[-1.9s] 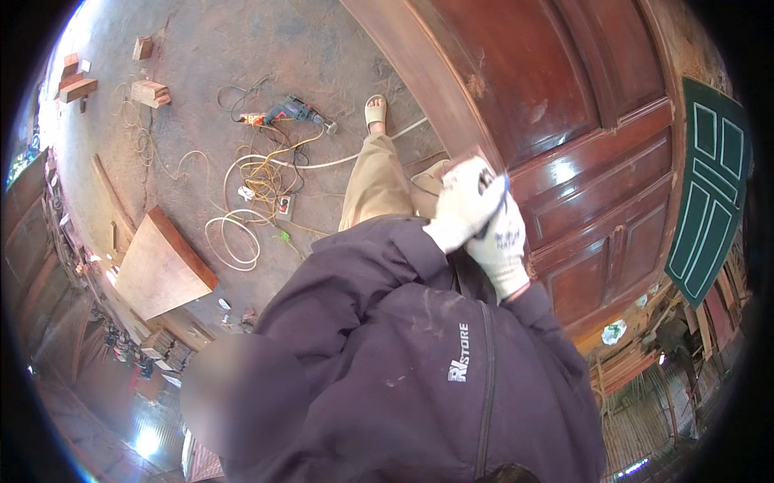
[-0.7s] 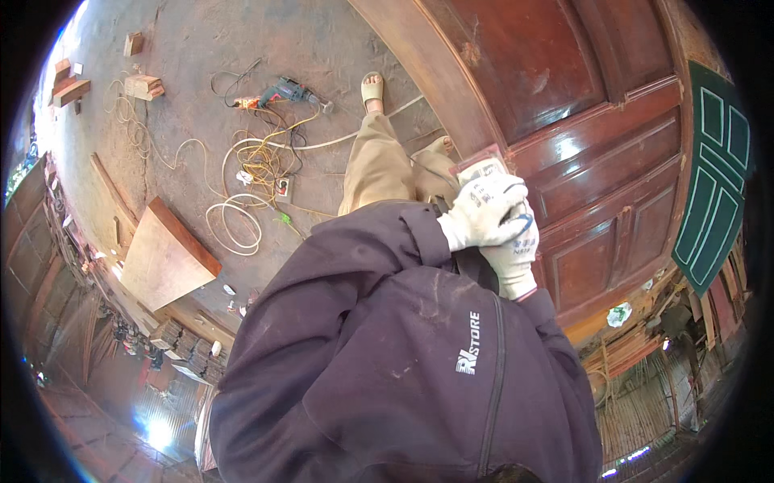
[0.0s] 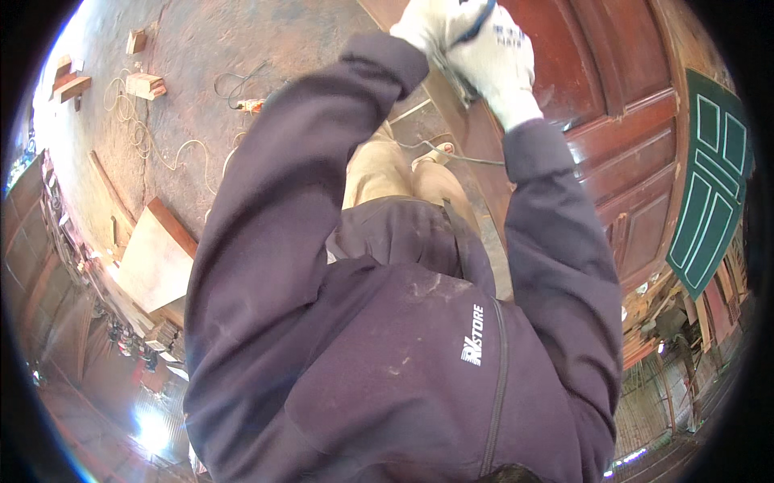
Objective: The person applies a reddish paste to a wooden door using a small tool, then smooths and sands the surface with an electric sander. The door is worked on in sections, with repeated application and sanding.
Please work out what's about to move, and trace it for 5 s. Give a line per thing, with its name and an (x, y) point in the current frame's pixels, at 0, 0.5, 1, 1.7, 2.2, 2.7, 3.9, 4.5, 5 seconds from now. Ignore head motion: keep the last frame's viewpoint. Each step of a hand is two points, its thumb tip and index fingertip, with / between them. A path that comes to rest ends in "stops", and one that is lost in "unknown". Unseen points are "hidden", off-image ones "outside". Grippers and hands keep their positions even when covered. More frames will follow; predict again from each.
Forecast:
blue electric sander: (469, 30) (527, 227) (529, 135) (521, 153) (521, 230) (490, 88) (453, 125) (508, 204) (517, 203)
left hand: outside/(492, 2) (553, 238)/(552, 229) (546, 115)/(546, 111) (535, 131)/(535, 127) (549, 234)/(547, 224) (512, 52)/(508, 53) (429, 54)/(432, 64) (526, 183)/(521, 176) (549, 196)/(542, 191)
right hand: (460, 29)/(482, 16) (512, 240)/(541, 223) (516, 136)/(539, 113) (504, 158)/(530, 128) (513, 240)/(547, 221) (481, 89)/(506, 72) (430, 117)/(444, 95) (488, 224)/(523, 190) (499, 231)/(533, 201)

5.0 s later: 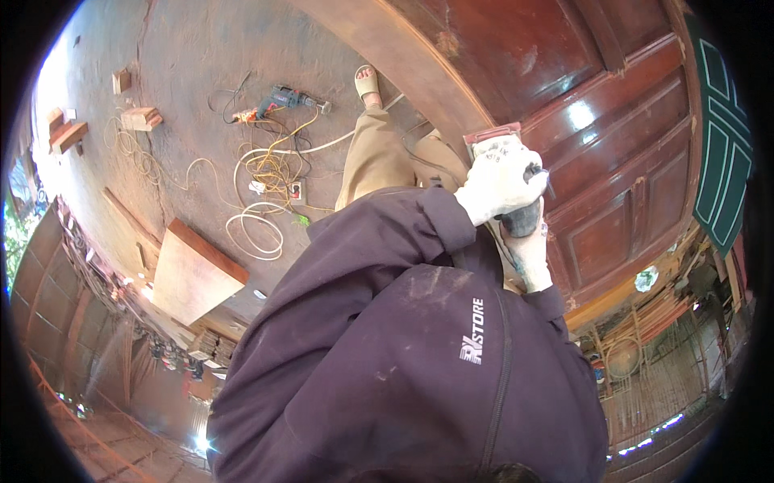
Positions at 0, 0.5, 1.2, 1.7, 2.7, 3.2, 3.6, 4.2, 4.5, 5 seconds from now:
blue electric sander: (510, 184) (520, 191) (508, 180) (463, 69) outside (442, 100) (399, 63) hidden outside outside
left hand: (542, 173)/(534, 169) (548, 175)/(538, 168) (534, 159)/(523, 152) (474, 22)/(466, 19) outside (448, 64)/(442, 57) (414, 15)/(395, 22) unknown
right hand: (498, 215)/(530, 177) (505, 221)/(537, 183) (498, 210)/(530, 169) (461, 111)/(486, 61) (262, 3)/outside (415, 111)/(448, 56) (381, 89)/(408, 24) unknown

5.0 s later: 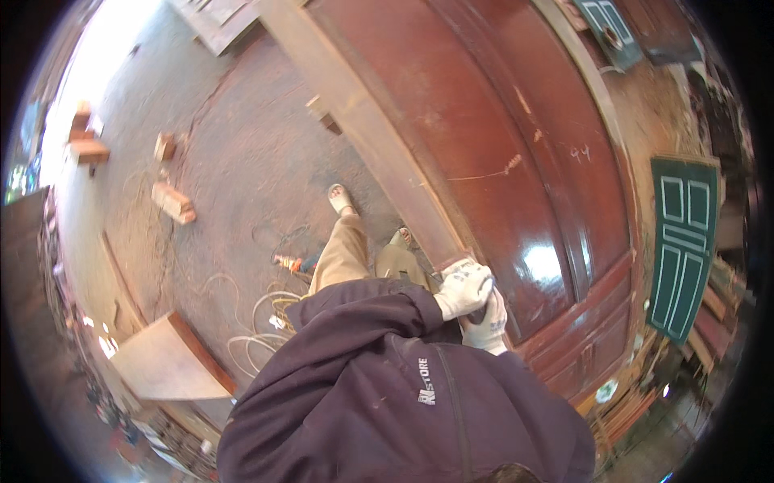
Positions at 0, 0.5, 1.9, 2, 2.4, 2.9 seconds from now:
blue electric sander: (472, 296) (365, 132) (382, 137) (357, 103) (281, 11) (300, 31)
left hand: (487, 280)/(485, 278) (363, 98)/(366, 109) (394, 117)/(393, 120) (368, 84)/(367, 86) outside (297, 3)/(303, 11)
right hand: (460, 310)/(486, 284) (344, 145)/(366, 105) (368, 166)/(396, 130) (342, 127)/(368, 90) (268, 14)/outside (287, 30)/(300, 3)

